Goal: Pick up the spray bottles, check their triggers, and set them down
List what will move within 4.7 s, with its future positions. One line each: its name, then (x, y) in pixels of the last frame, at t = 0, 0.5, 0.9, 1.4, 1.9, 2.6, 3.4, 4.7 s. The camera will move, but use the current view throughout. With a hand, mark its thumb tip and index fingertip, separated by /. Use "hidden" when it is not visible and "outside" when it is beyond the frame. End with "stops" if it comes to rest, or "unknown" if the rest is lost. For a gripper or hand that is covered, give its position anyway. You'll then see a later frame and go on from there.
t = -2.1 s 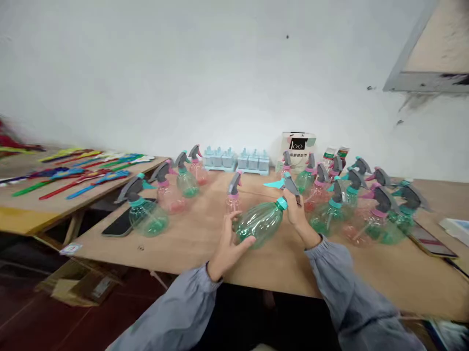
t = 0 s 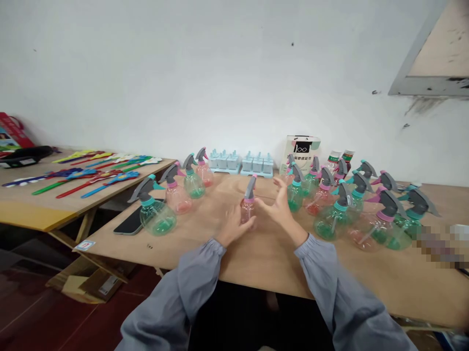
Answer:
pink spray bottle: (248, 209) (266, 218) (271, 218) (273, 223) (273, 227) (271, 229) (275, 220) (301, 215)
green spray bottle: (155, 214) (155, 214) (159, 213) (235, 212) (236, 212) stops
left hand: (254, 217)/(245, 199) (189, 198)/(165, 187) (167, 202)/(152, 202) (240, 202)/(236, 197) unknown
right hand: (258, 199)/(274, 180) (259, 200)/(261, 187) (268, 197)/(268, 191) (280, 202)/(279, 200) (279, 201)/(278, 201) (280, 192)/(275, 201) (281, 190)/(277, 195) (303, 206)/(297, 203)

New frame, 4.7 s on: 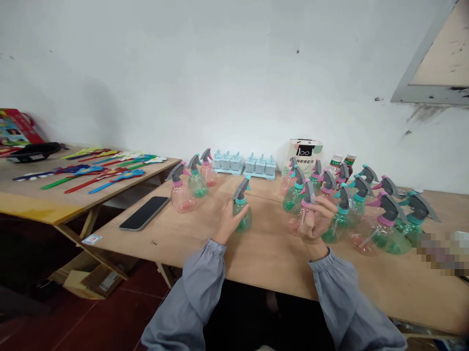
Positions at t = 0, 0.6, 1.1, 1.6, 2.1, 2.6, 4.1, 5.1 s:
green spray bottle: (242, 212) (244, 213) (254, 214) (257, 217) (258, 225) (253, 224) (256, 215) (264, 183)
pink spray bottle: (181, 194) (181, 194) (179, 189) (211, 200) (226, 204) stops
left hand: (246, 205)/(241, 201) (251, 216)/(247, 204) (184, 188)/(162, 184) (221, 200)/(210, 191) (234, 207)/(222, 195) stops
right hand: (305, 208)/(300, 205) (237, 200)/(246, 183) (250, 195)/(249, 187) (266, 187)/(262, 185) (267, 200)/(264, 197) (264, 200)/(260, 194) (258, 191)/(260, 186) (257, 188)/(273, 183)

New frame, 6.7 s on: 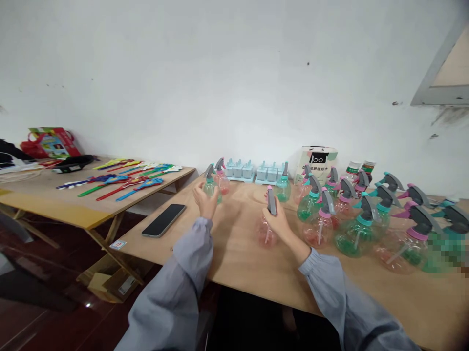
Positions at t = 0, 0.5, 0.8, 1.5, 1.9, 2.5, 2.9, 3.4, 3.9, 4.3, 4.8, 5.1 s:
pink spray bottle: (268, 225) (268, 226) (270, 235) (272, 242) (274, 244) (274, 243) (274, 243) (273, 240) (285, 213) (285, 209) (284, 196) (284, 196)
green spray bottle: (210, 188) (218, 197) (225, 213) (229, 217) (229, 217) (229, 217) (229, 217) (229, 216) (230, 216) (229, 216) (230, 217) (251, 226)
left hand: (217, 187)/(204, 182) (227, 193)/(218, 189) (233, 207)/(225, 201) (231, 210)/(230, 203) (231, 209)/(230, 206) (231, 210)/(230, 204) (231, 209)/(230, 204) (231, 210)/(230, 203) (231, 210)/(230, 205) (231, 210)/(230, 202) (231, 211)/(230, 202) (253, 225)/(251, 212)
right hand: (264, 209)/(264, 194) (269, 200)/(267, 195) (272, 202)/(268, 196) (275, 210)/(268, 205) (277, 213)/(272, 209) (279, 212)/(278, 207) (280, 212)/(278, 208) (278, 211)/(274, 209) (277, 190)/(281, 187) (276, 210)/(288, 199) (273, 206)/(293, 196) (249, 217)/(261, 196)

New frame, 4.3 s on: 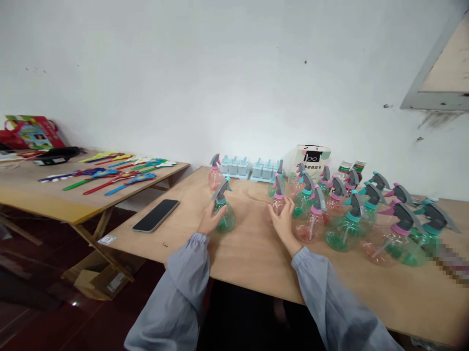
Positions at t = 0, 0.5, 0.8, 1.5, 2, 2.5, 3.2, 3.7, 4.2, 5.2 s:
pink spray bottle: (278, 204) (280, 188) stops
green spray bottle: (223, 212) (224, 213) (245, 222) (265, 228) (265, 230) (266, 232) (269, 236) (268, 233) (272, 234) (278, 219)
pink spray bottle: (215, 175) (215, 175) (215, 175) (216, 175) (227, 192) (231, 211) (230, 213) stops
left hand: (225, 206)/(225, 198) (225, 207)/(224, 198) (247, 221)/(245, 208) (222, 175)/(212, 170) (233, 193)/(224, 185) (238, 218)/(231, 204) (238, 219)/(230, 202) (238, 219)/(230, 202) (238, 219)/(230, 202) (235, 217)/(232, 206)
right hand: (270, 206)/(282, 196) (267, 202)/(286, 193) (243, 213)/(255, 192) (260, 212)/(256, 199) (266, 200)/(264, 197) unknown

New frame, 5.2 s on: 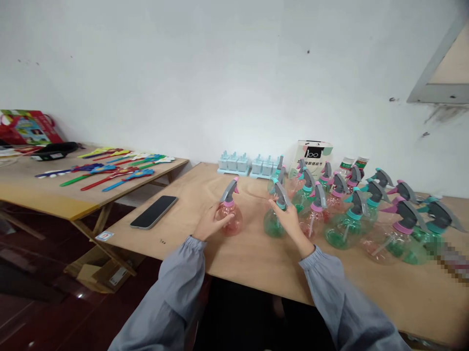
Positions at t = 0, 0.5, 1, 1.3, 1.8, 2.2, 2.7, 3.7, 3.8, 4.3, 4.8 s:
pink spray bottle: (229, 214) (230, 213) (230, 225) (231, 226) (234, 225) (233, 223) (225, 216) (211, 208) (207, 202) (213, 185) (218, 171)
left hand: (233, 214)/(230, 203) (237, 197)/(238, 186) (230, 201)/(233, 198) (230, 202)/(233, 202) (232, 203)/(236, 201) (230, 202)/(234, 200) (226, 196)/(228, 194) (220, 216)/(206, 201) (216, 212)/(204, 197) unknown
right hand: (270, 201)/(272, 202) (272, 206)/(276, 203) stops

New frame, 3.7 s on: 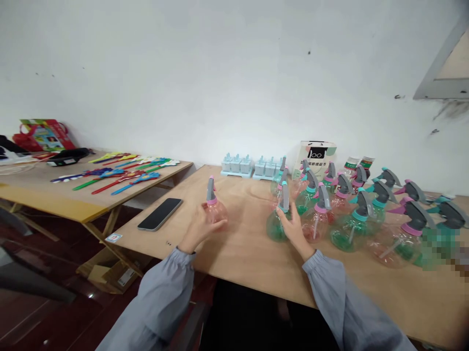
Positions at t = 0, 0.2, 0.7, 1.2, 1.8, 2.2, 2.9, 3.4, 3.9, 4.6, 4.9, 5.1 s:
pink spray bottle: (281, 188) (281, 188) (281, 188) (281, 188) (281, 188) (281, 194) (281, 210) stops
green spray bottle: (279, 220) (278, 220) (277, 221) (276, 221) (260, 223) (252, 225) (247, 232) (247, 233) (248, 231) stops
pink spray bottle: (214, 210) (210, 204) (216, 187) (220, 173) stops
right hand: (276, 208)/(279, 202) (276, 209)/(279, 203) (276, 211)/(277, 205) (275, 211)/(277, 207) (256, 229)/(265, 209) (273, 194)/(288, 184) (274, 213)/(283, 200) stops

